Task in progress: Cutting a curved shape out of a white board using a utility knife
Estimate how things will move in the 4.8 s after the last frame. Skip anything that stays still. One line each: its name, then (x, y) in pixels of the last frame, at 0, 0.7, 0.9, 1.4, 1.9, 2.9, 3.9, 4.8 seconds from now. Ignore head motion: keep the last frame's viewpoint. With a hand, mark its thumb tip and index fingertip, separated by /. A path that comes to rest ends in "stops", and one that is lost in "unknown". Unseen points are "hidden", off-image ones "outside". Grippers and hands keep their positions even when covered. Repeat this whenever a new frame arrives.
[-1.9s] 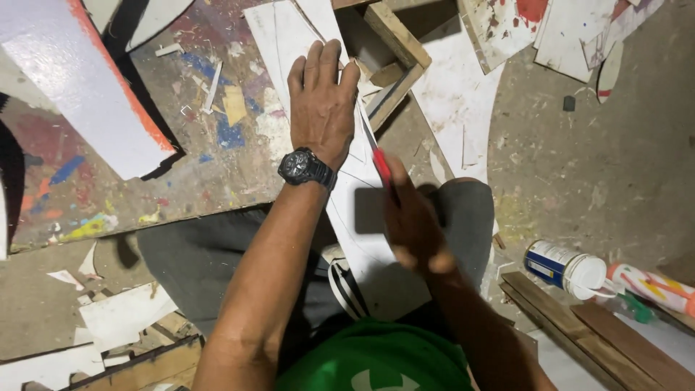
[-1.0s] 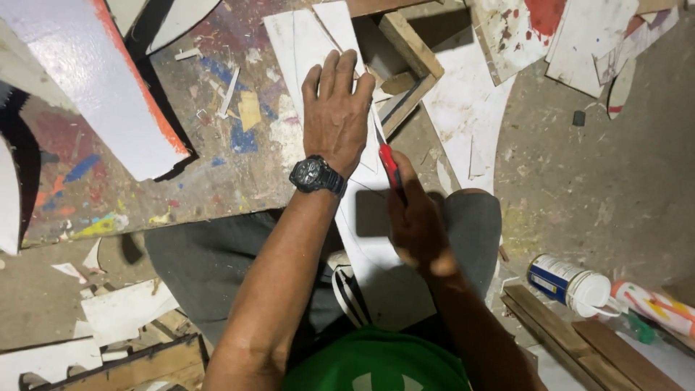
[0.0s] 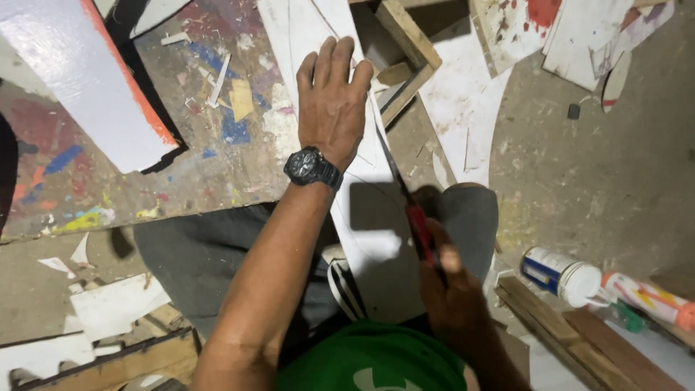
red-handled knife: (414, 213) (378, 144) (387, 157) (397, 172) (381, 153) (382, 147) (418, 226) (383, 148)
left hand: (341, 84)/(361, 65) (344, 89)/(361, 61) (344, 86)/(362, 62) (352, 92)/(361, 66) (342, 103)/(357, 77) (350, 112)/(362, 85) (361, 107)/(368, 89) (358, 106)/(367, 86)
right hand: (422, 262)/(426, 216) (383, 175)/(390, 141) (392, 193)/(402, 155) (404, 226)/(399, 193) (385, 191)/(396, 154) (386, 182)/(387, 141) (379, 193)/(381, 155) (383, 193)/(385, 149)

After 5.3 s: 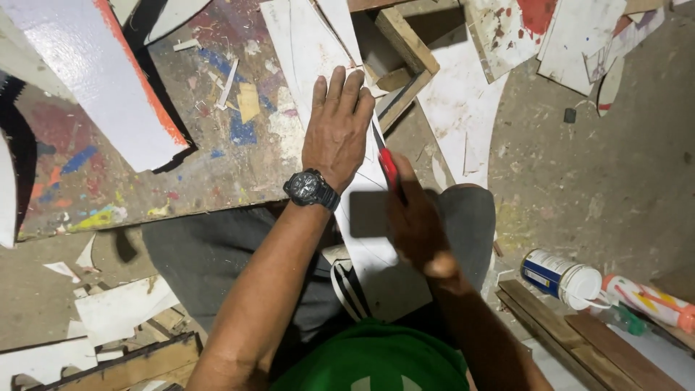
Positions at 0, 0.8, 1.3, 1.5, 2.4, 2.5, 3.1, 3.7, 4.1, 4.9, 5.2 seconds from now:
red-handled knife: (387, 161) (381, 158) (401, 201) (380, 155) (373, 138) (374, 139) (396, 186) (379, 161) (374, 157) (379, 156) (377, 150)
left hand: (345, 118)/(366, 95) (350, 114)/(365, 96) (346, 113)/(365, 95) (352, 112)/(364, 96) (356, 116)/(365, 99) (357, 114)/(363, 98) (351, 114)/(362, 99) (370, 108)/(358, 76) (342, 105)/(364, 83) (347, 103)/(367, 86) (343, 104)/(367, 88)
right hand: (391, 192)/(395, 158) (386, 185)/(383, 147) (409, 242)/(402, 209) (382, 181)/(378, 144) (379, 168)/(379, 130) (379, 169)/(377, 132) (406, 233)/(410, 195) (381, 193)/(391, 159) (379, 185)/(382, 147) (385, 184)/(385, 145) (382, 180)/(387, 145)

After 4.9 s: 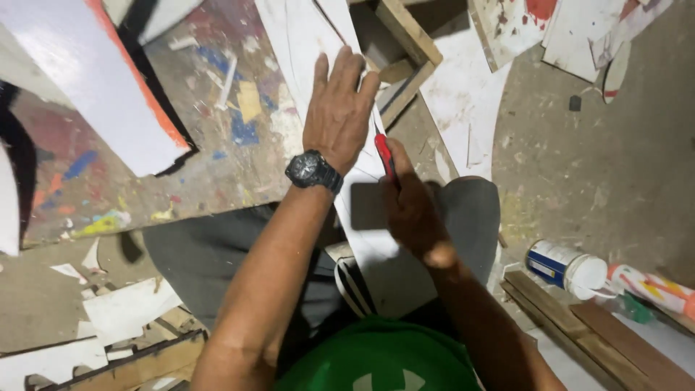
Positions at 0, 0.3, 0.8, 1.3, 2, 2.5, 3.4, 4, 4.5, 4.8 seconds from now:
red-handled knife: (382, 148) (380, 142) (387, 158) (406, 194) (380, 142) (400, 176) (375, 128) (411, 207) (383, 150) (380, 149)
right hand: (388, 177)/(387, 137) (386, 174)/(390, 137) (394, 198)/(398, 158) (415, 255)/(412, 238) (381, 167)/(384, 130) (406, 220)/(413, 179) (382, 164)/(381, 116) (418, 262)/(415, 262) (387, 184)/(397, 145) (387, 177)/(395, 144)

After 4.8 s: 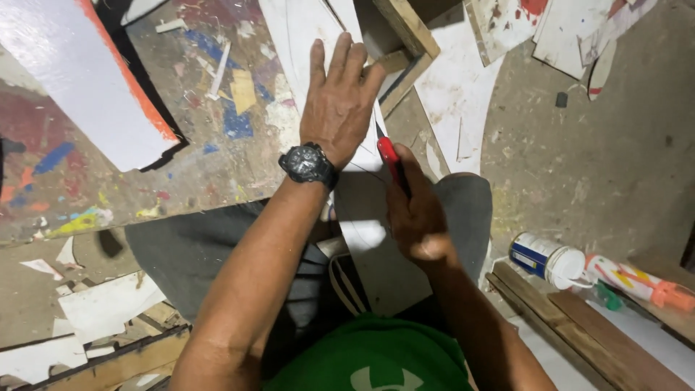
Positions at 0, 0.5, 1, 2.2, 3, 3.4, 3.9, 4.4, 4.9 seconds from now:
red-handled knife: (387, 150) (385, 138) (412, 204) (394, 177) (387, 154) (410, 208) (388, 152) (389, 152) (401, 180)
right hand: (394, 180)/(400, 145) (390, 174)/(390, 136) (419, 252)/(412, 220) (400, 219)/(409, 182) (386, 189)/(404, 158) (416, 249)/(418, 205) (393, 193)/(406, 158) (394, 183)/(397, 148) (411, 215)/(413, 176)

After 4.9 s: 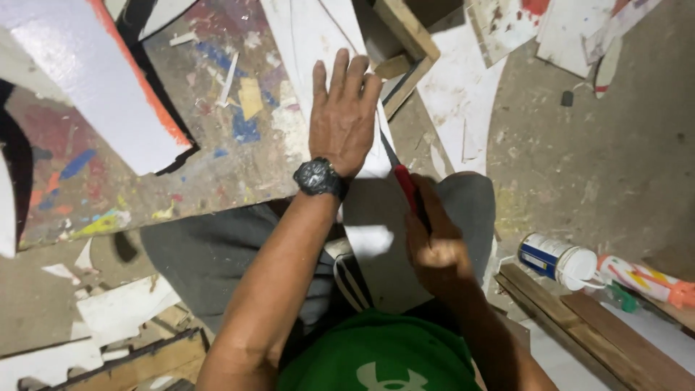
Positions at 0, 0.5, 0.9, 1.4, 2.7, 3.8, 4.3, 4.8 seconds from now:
red-handled knife: (402, 176) (408, 193) (395, 171) (386, 154) (386, 158) (390, 156) (380, 136) (401, 179)
left hand: (348, 106)/(371, 83) (351, 109)/(371, 83) (352, 105)/(373, 83) (360, 105)/(373, 84) (357, 77)/(362, 63) (342, 104)/(362, 59) (353, 97)/(362, 60) (346, 100)/(362, 60)
right hand: (411, 210)/(413, 172) (416, 238)/(421, 194) (401, 211)/(400, 183) (391, 183)/(399, 147) (384, 185)/(390, 145) (398, 194)/(403, 154) (383, 163)/(381, 130) (409, 238)/(407, 208)

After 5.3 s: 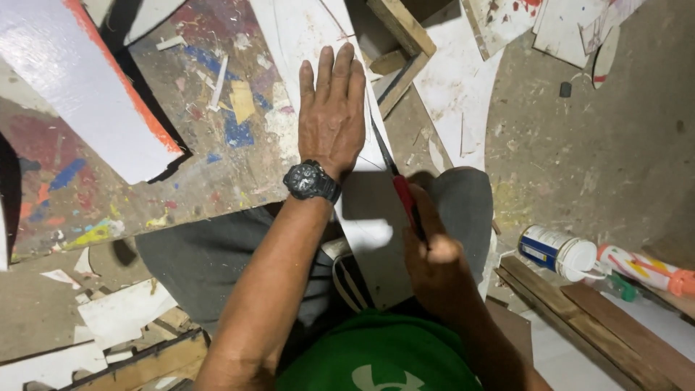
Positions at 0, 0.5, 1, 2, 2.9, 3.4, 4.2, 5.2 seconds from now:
red-handled knife: (400, 186) (383, 152) (386, 160) (385, 156) (386, 164) (386, 165) (410, 219) (387, 163)
right hand: (411, 232)/(411, 204) (386, 189)/(393, 146) (389, 190)/(391, 147) (391, 191)/(398, 151) (390, 189)/(393, 152) (394, 196)/(397, 160) (416, 266)/(416, 241) (389, 198)/(399, 157)

